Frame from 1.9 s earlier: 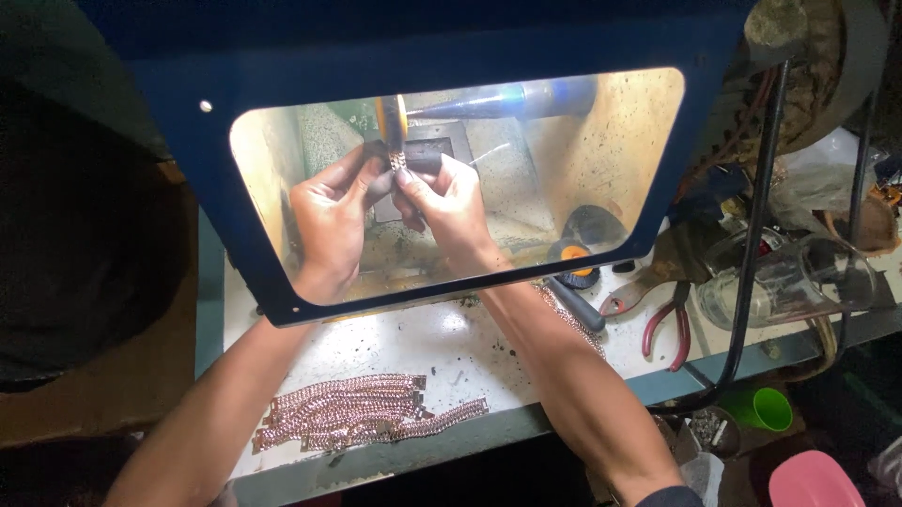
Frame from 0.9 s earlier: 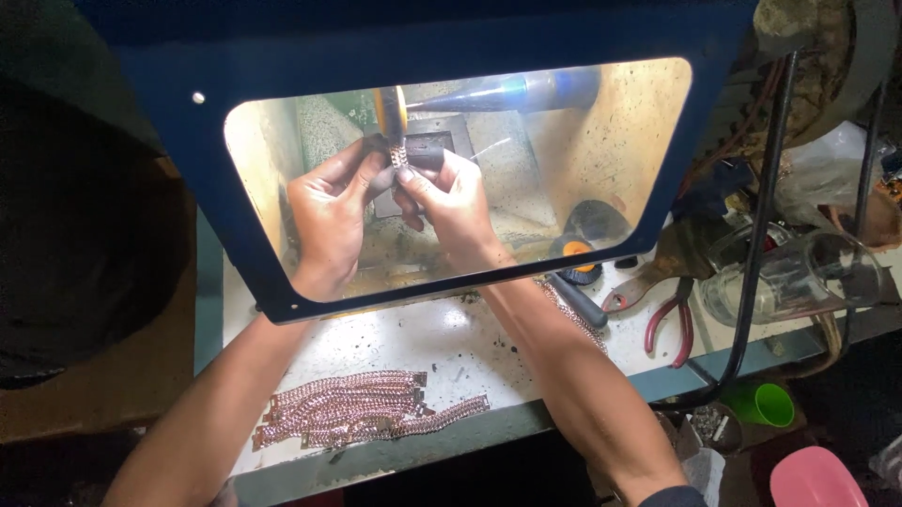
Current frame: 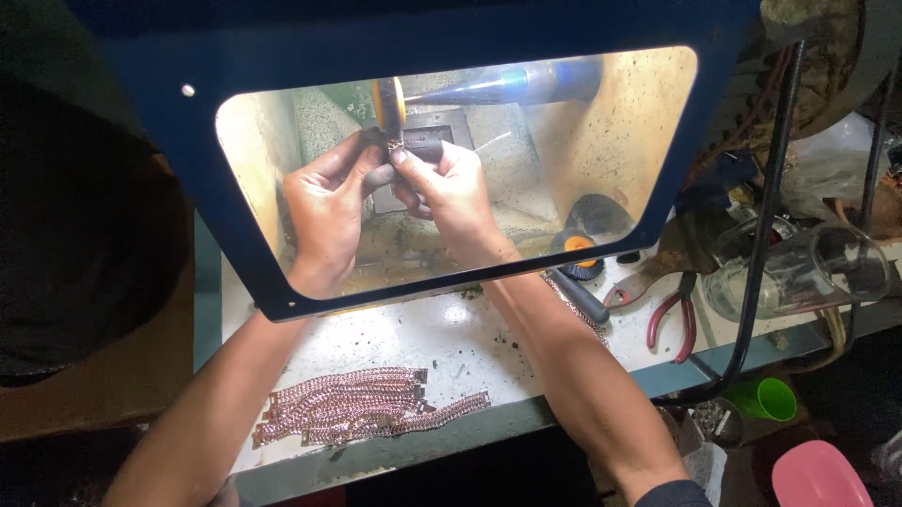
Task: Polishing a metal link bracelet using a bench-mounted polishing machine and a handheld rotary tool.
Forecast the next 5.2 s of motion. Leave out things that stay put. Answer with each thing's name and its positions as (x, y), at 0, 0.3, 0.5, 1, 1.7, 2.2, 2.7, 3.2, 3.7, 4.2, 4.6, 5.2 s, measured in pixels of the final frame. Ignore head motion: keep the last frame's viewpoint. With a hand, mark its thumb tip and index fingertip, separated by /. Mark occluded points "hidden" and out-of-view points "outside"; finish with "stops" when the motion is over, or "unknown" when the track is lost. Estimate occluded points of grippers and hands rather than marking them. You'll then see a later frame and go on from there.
rose-gold link bracelet: (395, 146) (396, 147) (394, 148) (394, 144) (394, 144) (392, 145) (391, 144) (393, 145) (394, 147) (385, 160) (390, 164) (399, 191)
black cylindrical support: (416, 144) (415, 148) (415, 148) (415, 148) (413, 147) (413, 148) (411, 147) (413, 148) (414, 153) (403, 165) (408, 172) (415, 153)
left hand: (378, 142)/(369, 122) (380, 142)/(369, 119) (380, 142)/(373, 120) (381, 144)/(376, 122) (385, 143)/(381, 123) (386, 144)/(379, 125) (382, 145)/(374, 123) (381, 143)/(372, 122) (382, 150)/(370, 128) (397, 180)/(363, 145) (385, 173)/(378, 159) (389, 182)/(401, 152)
right hand: (393, 147)/(386, 157) (392, 152)/(389, 156) (391, 145)/(389, 161) (393, 145)/(399, 168) (394, 145)/(395, 167) (393, 147)/(391, 167) (392, 144)/(390, 162) (394, 146)/(394, 167) (393, 147)/(389, 169) (379, 177)/(374, 194) (384, 187)/(379, 186) (397, 180)/(393, 146)

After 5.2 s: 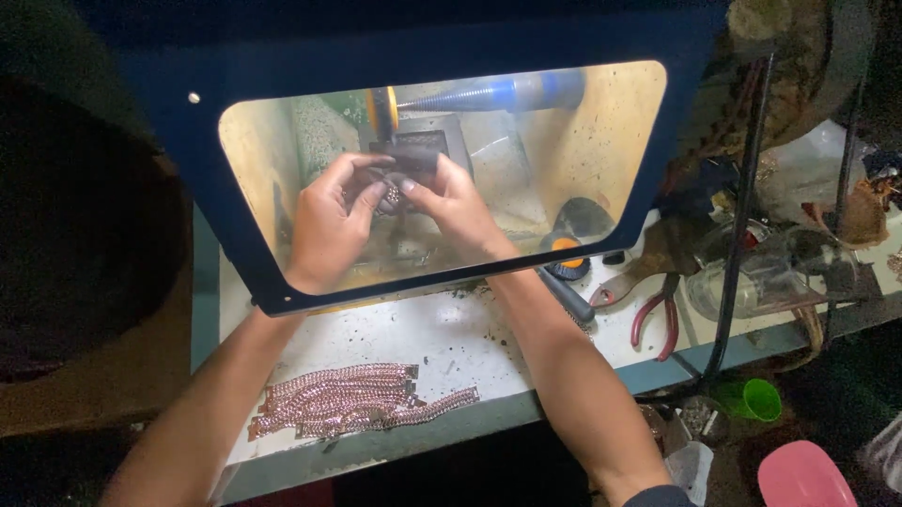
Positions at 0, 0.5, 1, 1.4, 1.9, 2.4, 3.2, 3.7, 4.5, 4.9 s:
rose-gold link bracelet: (392, 194) (388, 188) (388, 153) stops
black cylindrical support: (407, 158) (401, 181) (404, 149) (407, 151) (402, 151) stops
left hand: (382, 185)/(393, 157) (378, 171)/(370, 141) (386, 149)/(384, 134) (388, 149)/(386, 133) (376, 146)/(373, 130) (376, 146)/(371, 132) (388, 146)/(384, 129) (381, 145)/(379, 132) (376, 155)/(381, 136) (373, 155)/(380, 138)
right hand: (390, 183)/(387, 151) (383, 202)/(382, 192) (385, 157)/(380, 157) (387, 158)/(385, 162) (381, 160)/(378, 166) (378, 158)/(376, 166) (382, 158)/(377, 165) stops

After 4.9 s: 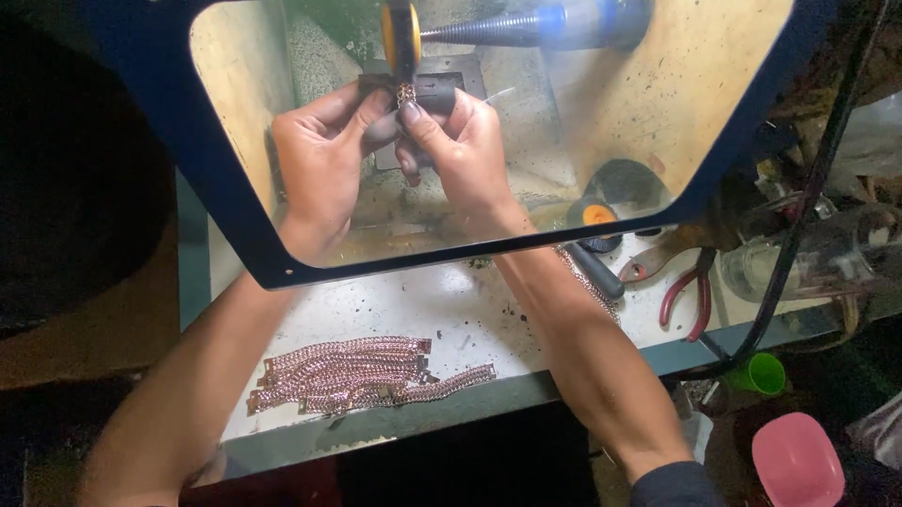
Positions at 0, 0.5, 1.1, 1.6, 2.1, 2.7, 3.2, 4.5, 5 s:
left hand: (391, 95)/(399, 74) (391, 94)/(396, 71) (391, 93)/(398, 74) (389, 91)/(400, 74) (382, 87)/(394, 73) (388, 91)/(394, 73) (392, 99)/(385, 70) (386, 97)/(396, 103) (392, 98)/(397, 79)

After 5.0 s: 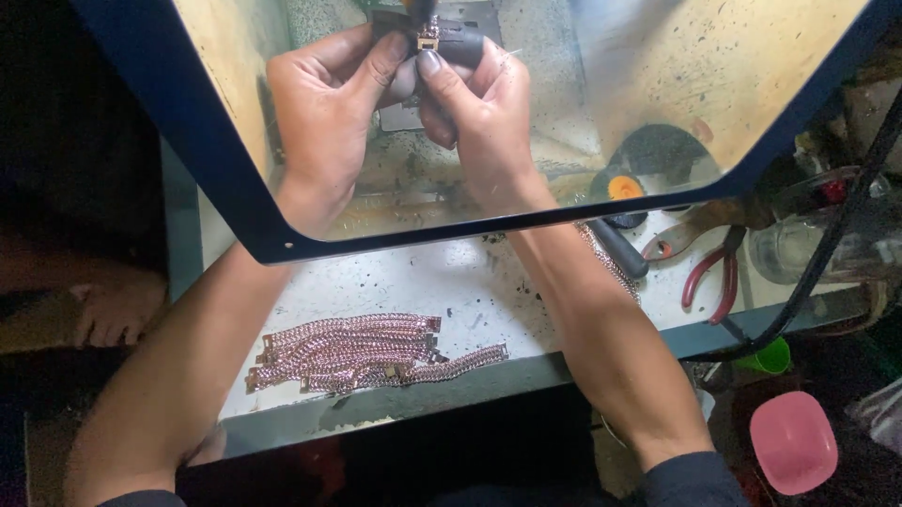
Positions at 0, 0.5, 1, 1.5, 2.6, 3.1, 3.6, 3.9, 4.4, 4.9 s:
rose-gold link bracelet: (428, 38) (424, 40) (428, 51) (427, 59) (417, 74) (431, 51) (423, 35) (419, 30) (430, 67) (419, 51)
black cylindrical support: (443, 39) (438, 39) (431, 50) (437, 56) (438, 68) (447, 31) (446, 31) (444, 31) (447, 32) (439, 33)
left hand: (406, 41)/(411, 18) (406, 40)/(404, 11) (405, 65)/(387, 12) (431, 81)/(426, 72) (400, 30)/(405, 38) (411, 36)/(412, 3) (408, 36)/outside (408, 33)/outside (411, 34)/outside (406, 30)/(396, 1)
right hand: (421, 57)/(416, 49) (417, 60)/(414, 56) (418, 87)/(410, 51) (422, 107)/(416, 52) (411, 98)/(403, 78) (428, 36)/(420, 54) (423, 42)/(416, 55) (422, 43)/(412, 49) (424, 42)/(416, 49) (420, 39)/(408, 47)

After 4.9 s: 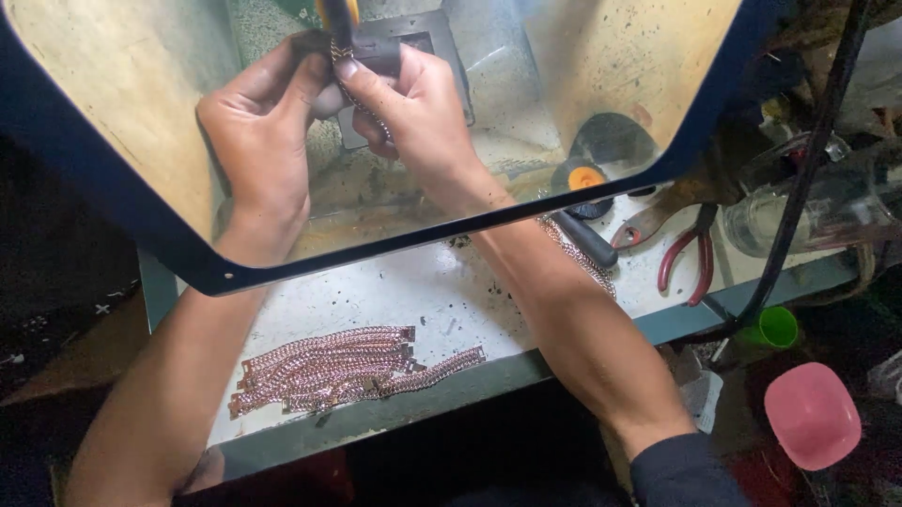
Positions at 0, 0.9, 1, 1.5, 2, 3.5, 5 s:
left hand: (328, 55)/(318, 28) (326, 57)/(315, 26) (325, 59)/(312, 26) (321, 61)/(311, 28) (314, 62)/(310, 31) (303, 67)/(316, 33) (298, 64)/(314, 35)
right hand: (342, 63)/(338, 71) (340, 74)/(330, 64) (339, 73)/(327, 67) (339, 73)/(330, 74) (331, 68)/(325, 80) (319, 68)/(312, 92) (328, 87)/(327, 80)

